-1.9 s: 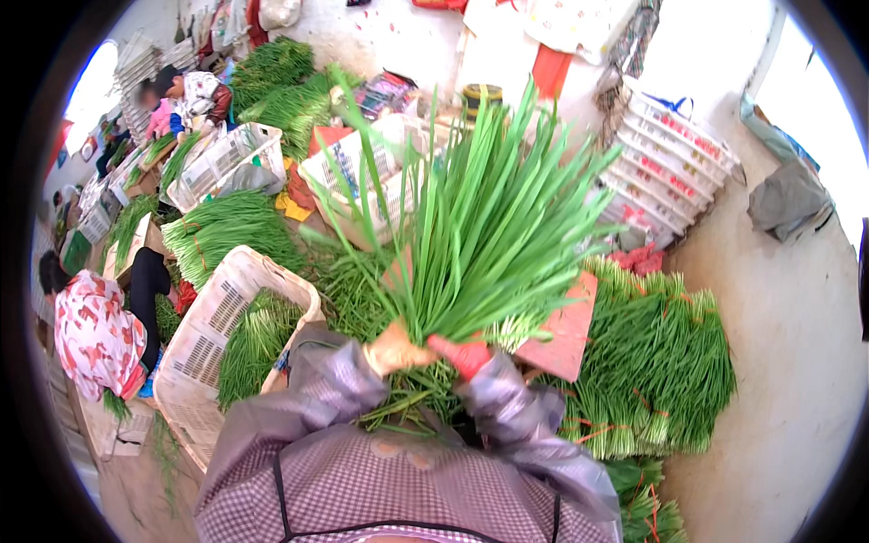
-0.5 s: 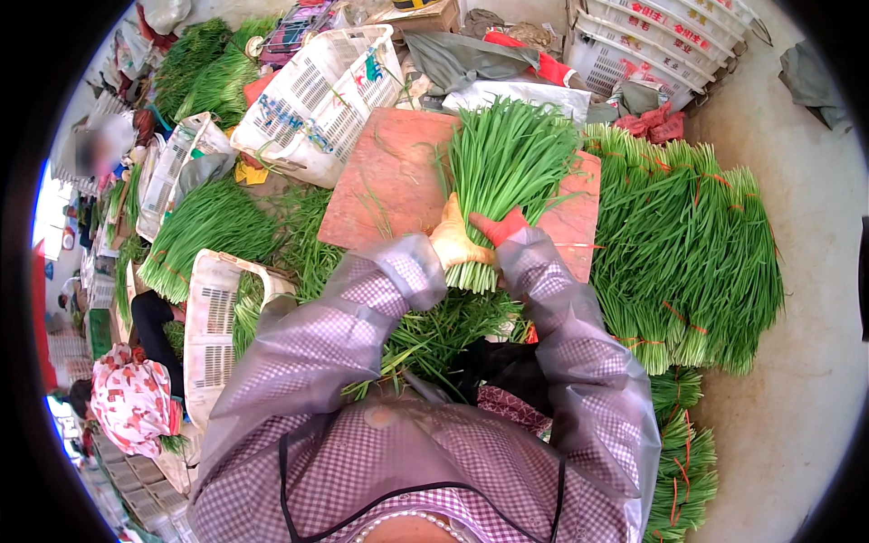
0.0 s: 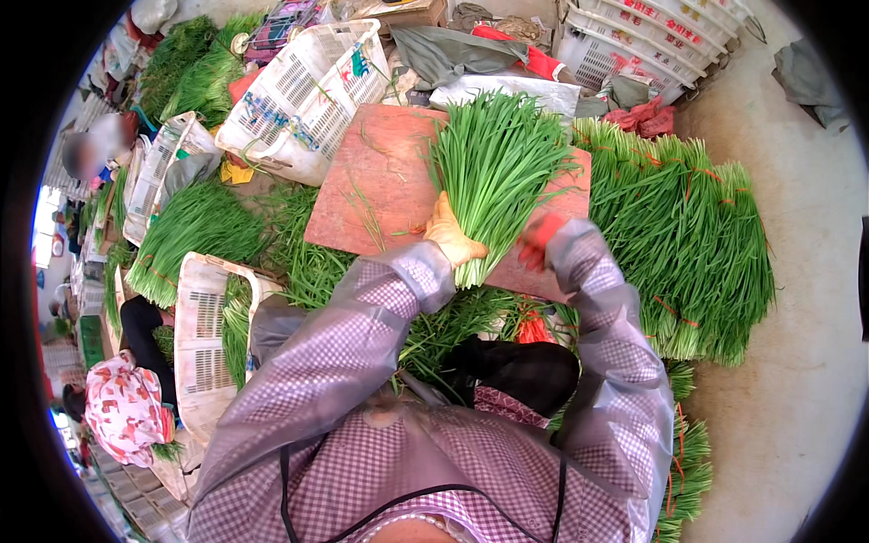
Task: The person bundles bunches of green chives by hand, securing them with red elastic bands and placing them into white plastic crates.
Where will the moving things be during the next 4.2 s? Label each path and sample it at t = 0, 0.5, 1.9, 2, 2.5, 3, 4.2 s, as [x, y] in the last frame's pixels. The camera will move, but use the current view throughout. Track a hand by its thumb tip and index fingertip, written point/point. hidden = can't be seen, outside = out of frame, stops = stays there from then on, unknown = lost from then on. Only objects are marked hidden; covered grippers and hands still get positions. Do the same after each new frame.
bunch of green chives: [492, 179] [491, 172] [492, 167] [490, 167] [480, 171] stops
red tie band: hidden [558, 244] [424, 223] [421, 226] [425, 214] [425, 217] [426, 225]
left hand: [485, 251]/[438, 194] [484, 250]/[445, 197] [479, 256]/[450, 219] [478, 257]/[455, 219] [420, 226]/[425, 214] [419, 232]/[421, 223] [422, 227]/[427, 231]
right hand: [524, 238]/[519, 244] [488, 264]/[487, 265] [443, 222]/[439, 212] [436, 218]/[432, 211] [437, 215]/[439, 207] [435, 215]/[437, 211] [432, 217]/[433, 212]

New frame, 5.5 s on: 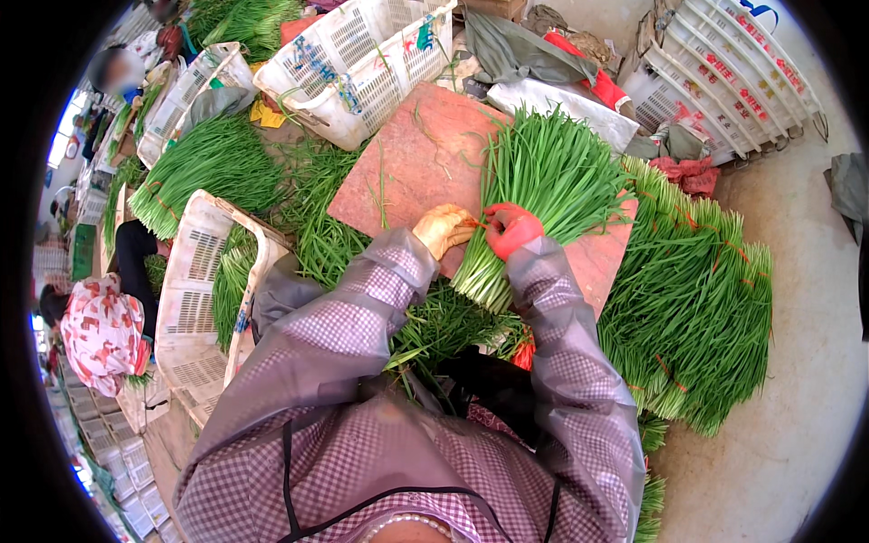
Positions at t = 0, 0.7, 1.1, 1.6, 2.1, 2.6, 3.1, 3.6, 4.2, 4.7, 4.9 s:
bunch of green chives: [538, 193] [535, 192] [542, 190] [548, 190] [545, 209] [539, 202] [594, 198] [613, 208] [504, 230] [508, 248] [512, 241]
red tie band: [482, 224] [474, 214] [488, 202] [496, 200] [487, 212] [479, 202] [470, 153] [483, 168] [390, 246] [432, 249] [433, 247]
left hand: [463, 212]/[467, 214] [464, 207]/[469, 205] [493, 204]/[484, 181] [518, 274]/[487, 213] [463, 246]/[475, 175] [467, 238]/[467, 177] [502, 237]/[508, 187] [493, 241]/[489, 218] [427, 233]/[438, 203] [424, 233]/[436, 210] [429, 234]/[445, 193]
right hand: [494, 227]/[496, 227] [478, 222]/[480, 214] [485, 214]/[483, 207] [495, 205]/[490, 200] [497, 182]/[492, 176] [490, 169]/[484, 160] [466, 163]/[456, 153] [480, 165]/[470, 155] [388, 257]/[385, 255] [393, 315]/[390, 298] [400, 303]/[402, 277]

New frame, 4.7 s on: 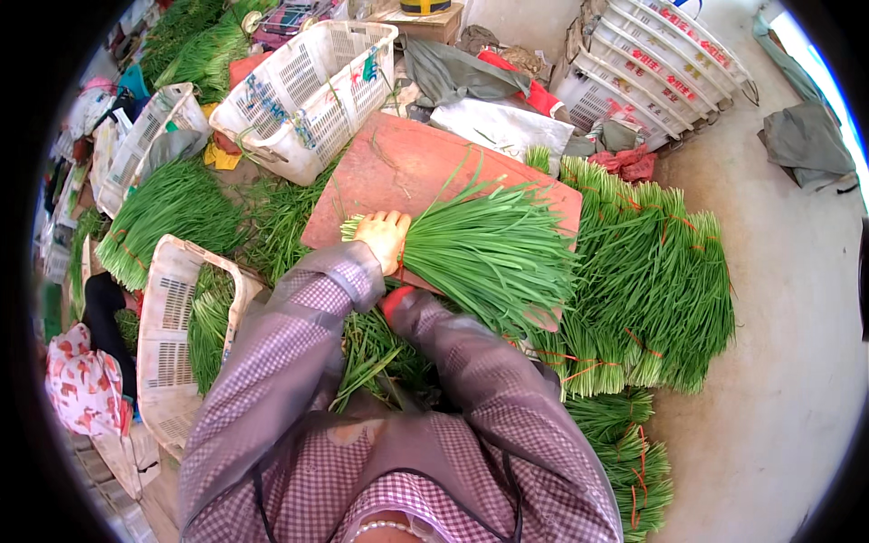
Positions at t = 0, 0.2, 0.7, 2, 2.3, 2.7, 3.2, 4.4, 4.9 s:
bunch of green chives: [472, 250] [476, 241] [464, 245] [458, 243] [468, 244] [461, 246] [463, 248] [457, 250] [451, 189]
red tie band: [402, 263] [405, 258] [406, 271] [406, 271] [406, 271] [406, 271] [406, 271] [404, 250] [430, 200]
left hand: [394, 248]/[402, 225] [398, 248]/[409, 208] [399, 255]/[419, 218] [391, 258]/[413, 214] [393, 256]/[413, 214] [393, 256]/[416, 213] [396, 254]/[416, 212] [383, 265]/[387, 210] [359, 240]/[260, 145]
right hand: [375, 329]/[370, 315] [383, 314]/[379, 291] [453, 287]/[457, 219] [539, 218]/[539, 215] [579, 204]/[579, 195] [546, 228]/[546, 231] [517, 284]/[519, 288] [459, 280]/[459, 215] [480, 250]/[514, 199]

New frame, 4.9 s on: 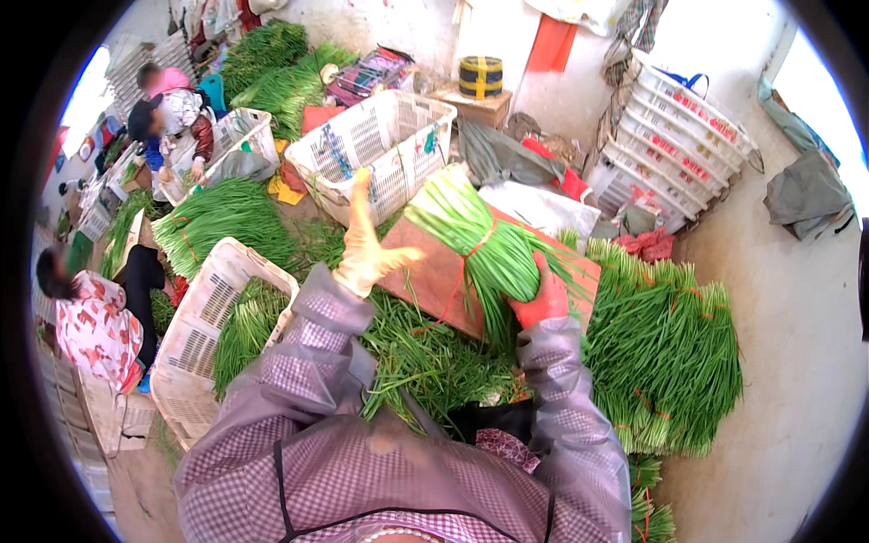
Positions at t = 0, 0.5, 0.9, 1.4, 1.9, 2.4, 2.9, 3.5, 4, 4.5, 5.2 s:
bunch of green chives: [489, 251] [399, 288] [396, 277] [474, 277] [657, 310] [783, 308] [694, 321] [674, 321] stops
red tie band: [477, 246] [403, 270] [401, 310] [473, 270] [666, 285] [790, 284] [707, 290] [676, 292] stops
red tie band: hidden hidden hidden hidden hidden hidden hidden hidden hidden [509, 433] [540, 293]
left hand: [423, 261]/[365, 175] [399, 296]/[399, 243] [404, 336]/[410, 274] [484, 398]/[471, 239] [649, 409]/[654, 268] [473, 262]/[458, 224] [432, 286]/[420, 255] [360, 301]/[350, 267] [322, 338]/[312, 310] [440, 318]/[441, 326] [499, 475]/[498, 503]
right hand: [508, 297]/[538, 257] [422, 346]/[451, 283] [383, 354]/[409, 257] [418, 347]/[447, 302] [553, 357]/[595, 316] [750, 357]/[785, 351] [655, 356]/[676, 345] [517, 438]/[511, 438] [520, 427]/[514, 424] [520, 424]/[513, 421] [527, 288]/[519, 281]

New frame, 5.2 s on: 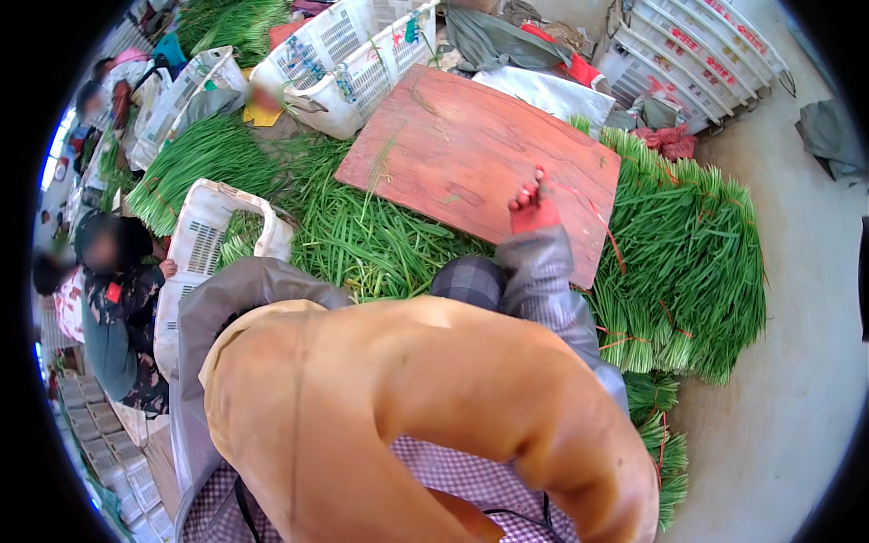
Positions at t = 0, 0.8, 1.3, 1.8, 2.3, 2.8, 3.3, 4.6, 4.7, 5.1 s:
red tie band: [557, 187] [504, 162] [504, 162] [504, 162] [504, 162] [504, 162] hidden hidden hidden hidden
left hand: outside [407, 214]/[415, 193] [392, 211]/[395, 196] [387, 221]/[390, 204] [330, 234]/[339, 213] [194, 301]/[198, 288] [228, 327]/[227, 321] [321, 302]/[316, 282] [319, 291]/[312, 282] [321, 297]/[319, 285]
right hand: [542, 179]/[532, 172] [584, 332]/[584, 327] [586, 313]/[587, 312] [581, 296]/[577, 290] [602, 261]/[596, 254] [520, 173]/[517, 162] [465, 181]/[454, 158] [287, 264]/[265, 263] stops

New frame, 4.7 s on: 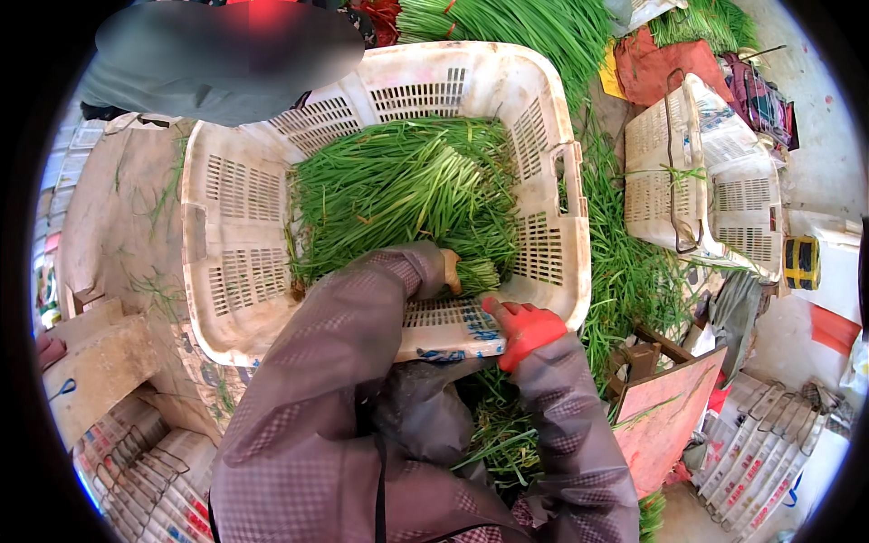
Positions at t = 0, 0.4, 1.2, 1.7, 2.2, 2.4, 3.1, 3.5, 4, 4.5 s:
bunch of green chives: [455, 276] [452, 279] [398, 254] [375, 253] [404, 306] [470, 306] [576, 488] outside outside [723, 469]
left hand: [456, 293]/[453, 254] [452, 302]/[455, 266] [406, 282]/[426, 252] [384, 295]/[410, 250] [386, 210]/[429, 173] [372, 243]/[423, 225] [502, 477]/[531, 469] outside outside [688, 513]/[703, 478]
right hand: [510, 347]/[492, 300] [512, 342]/[493, 301] [390, 257]/[439, 202] [359, 261]/[381, 197] [399, 329]/[400, 268] [532, 291]/[588, 240] outside outside/[614, 536] outside [702, 461]/[711, 436]

